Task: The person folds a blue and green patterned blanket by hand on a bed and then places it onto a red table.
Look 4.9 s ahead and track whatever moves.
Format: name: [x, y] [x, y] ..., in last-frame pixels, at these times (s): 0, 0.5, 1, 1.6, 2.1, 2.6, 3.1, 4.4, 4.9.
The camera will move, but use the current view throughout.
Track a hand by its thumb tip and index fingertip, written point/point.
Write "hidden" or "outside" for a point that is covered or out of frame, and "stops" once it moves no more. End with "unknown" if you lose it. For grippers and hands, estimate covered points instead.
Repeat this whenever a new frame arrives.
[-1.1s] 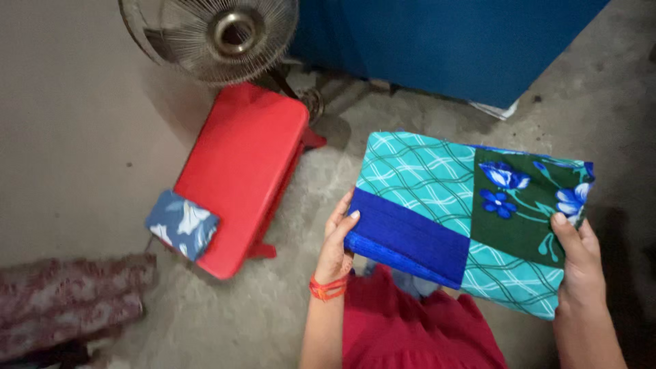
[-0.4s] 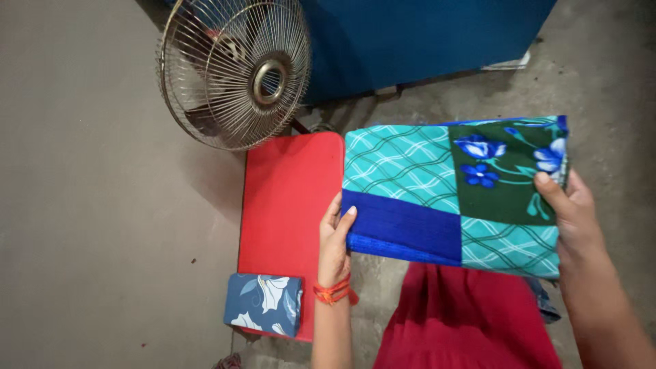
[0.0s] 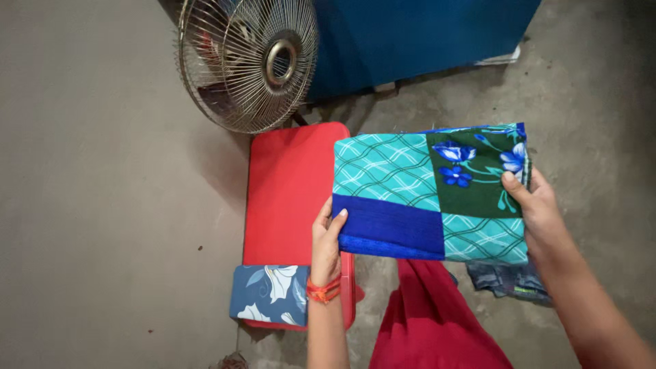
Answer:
folded blue and green patterned blanket: [432, 195] [438, 206] [414, 196] [438, 153] [450, 159] [418, 99] [407, 99] [378, 51] [386, 43]
left hand: [345, 214]/[342, 193] [348, 212]/[349, 198] [324, 204]/[320, 186] [340, 173]/[328, 155] [326, 174]/[313, 154] [289, 111]/[271, 100] [275, 119]/[254, 98] [351, 53]/[311, 24] [340, 74]/[297, 47]
right hand: [504, 178]/[500, 164] [517, 185]/[512, 172] [494, 170]/[491, 159] [526, 136]/[524, 126] [574, 123]/[566, 112] [518, 94]/[519, 85] [511, 96]/[513, 86] [394, 74]/[399, 23] [443, 83]/[450, 22]

